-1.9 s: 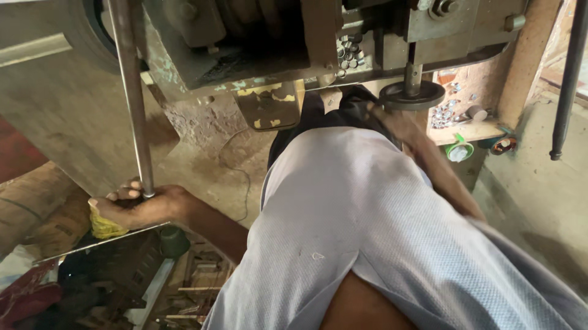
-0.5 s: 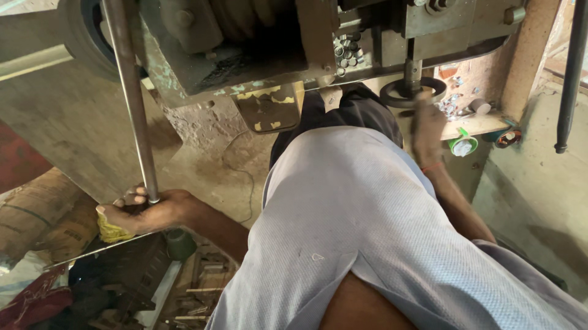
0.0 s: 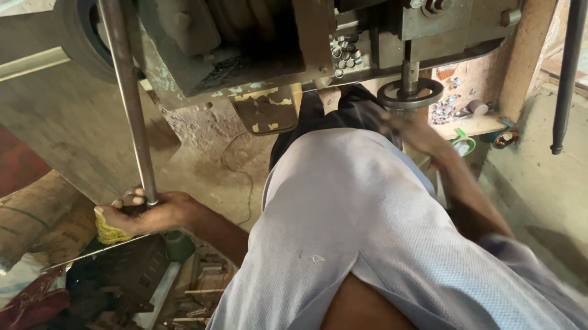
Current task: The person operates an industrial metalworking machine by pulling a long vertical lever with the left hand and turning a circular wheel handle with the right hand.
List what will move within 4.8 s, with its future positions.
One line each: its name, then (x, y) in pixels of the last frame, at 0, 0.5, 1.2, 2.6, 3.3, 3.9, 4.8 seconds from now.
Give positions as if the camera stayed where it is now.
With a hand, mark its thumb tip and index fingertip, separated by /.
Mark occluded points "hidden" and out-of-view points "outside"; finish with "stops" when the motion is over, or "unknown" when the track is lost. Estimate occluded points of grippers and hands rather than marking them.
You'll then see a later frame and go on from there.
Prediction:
left hand: (105, 214)/(114, 204) (98, 212)/(106, 203) (103, 213)/(116, 204) (135, 200)/(112, 202) (100, 212)/(110, 202) (121, 206)/(102, 201) (130, 191)/(98, 198)
right hand: (396, 126)/(392, 126) (385, 115)/(386, 112) (466, 86)/(426, 86) (399, 96)/(397, 94) (400, 102)/(394, 108) (470, 79)/(434, 104) (392, 115)/(388, 112)

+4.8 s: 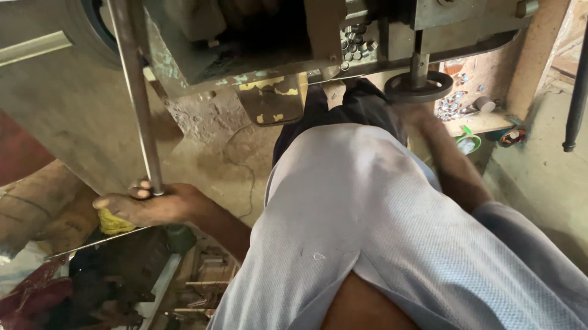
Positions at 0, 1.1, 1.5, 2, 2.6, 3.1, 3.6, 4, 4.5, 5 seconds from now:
left hand: (133, 189)/(101, 196) (103, 212)/(115, 197) (109, 215)/(95, 199) (109, 213)/(94, 199) (137, 190)/(113, 207) (102, 212)/(103, 194) (109, 214)/(93, 197) (112, 215)/(98, 198) (113, 215)/(98, 200) (110, 212)/(102, 194)
right hand: (396, 112)/(392, 109) (464, 79)/(431, 79) (480, 73)/(435, 80) (402, 97)/(403, 96) (399, 96)/(393, 93) (394, 103)/(396, 102) (473, 80)/(433, 96) (474, 83)/(437, 98) (432, 101)/(422, 101) (399, 101)/(392, 99)

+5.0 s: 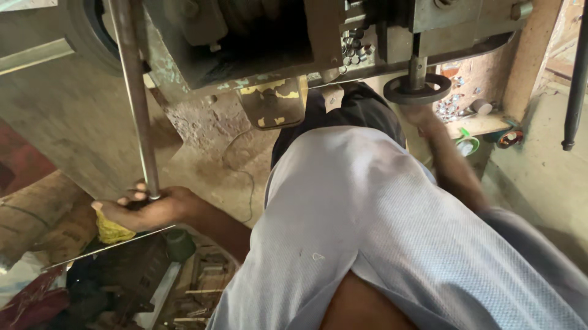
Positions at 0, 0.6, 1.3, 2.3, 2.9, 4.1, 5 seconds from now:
left hand: (107, 213)/(99, 195) (97, 211)/(98, 196) (102, 213)/(97, 197) (134, 193)/(110, 203) (99, 214)/(98, 200) (101, 212)/(98, 197) (108, 217)/(99, 200)
right hand: (396, 101)/(389, 99) (410, 96)/(394, 99) (477, 74)/(430, 81) (406, 89)/(403, 86) (390, 108)/(385, 109) (408, 92)/(410, 88) (419, 100)/(409, 98)

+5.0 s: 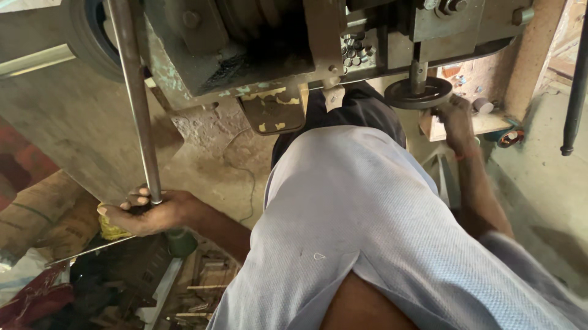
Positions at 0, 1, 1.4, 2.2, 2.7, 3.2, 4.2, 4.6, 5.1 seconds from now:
left hand: (112, 217)/(103, 201) (127, 196)/(105, 206) (125, 202)/(101, 201) (121, 203)/(104, 198) (123, 202)/(101, 202) (134, 194)/(110, 206) (121, 216)/(106, 202) (112, 215)/(106, 199) (106, 213)/(115, 200)
right hand: (422, 103)/(412, 101) (476, 76)/(442, 103) (384, 102)/(392, 102) (389, 109)/(387, 102) (406, 96)/(398, 112) (479, 85)/(435, 97) (407, 115)/(406, 121) (396, 99)/(392, 104) (399, 99)/(395, 108)

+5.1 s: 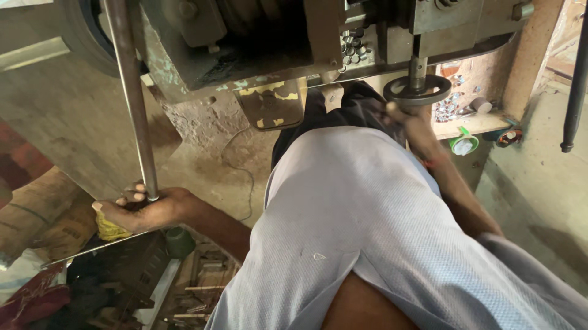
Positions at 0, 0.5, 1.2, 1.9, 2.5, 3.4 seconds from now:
left hand: (101, 212)/(111, 199) (106, 212)/(100, 195) (106, 211)/(105, 197) (102, 212)/(106, 197) (104, 213)/(99, 198) (109, 218)/(97, 201)
right hand: (397, 97)/(393, 106) (476, 82)/(432, 95) (404, 94)/(404, 87) (394, 101)/(388, 105) (423, 91)/(407, 104) (387, 101)/(388, 98)

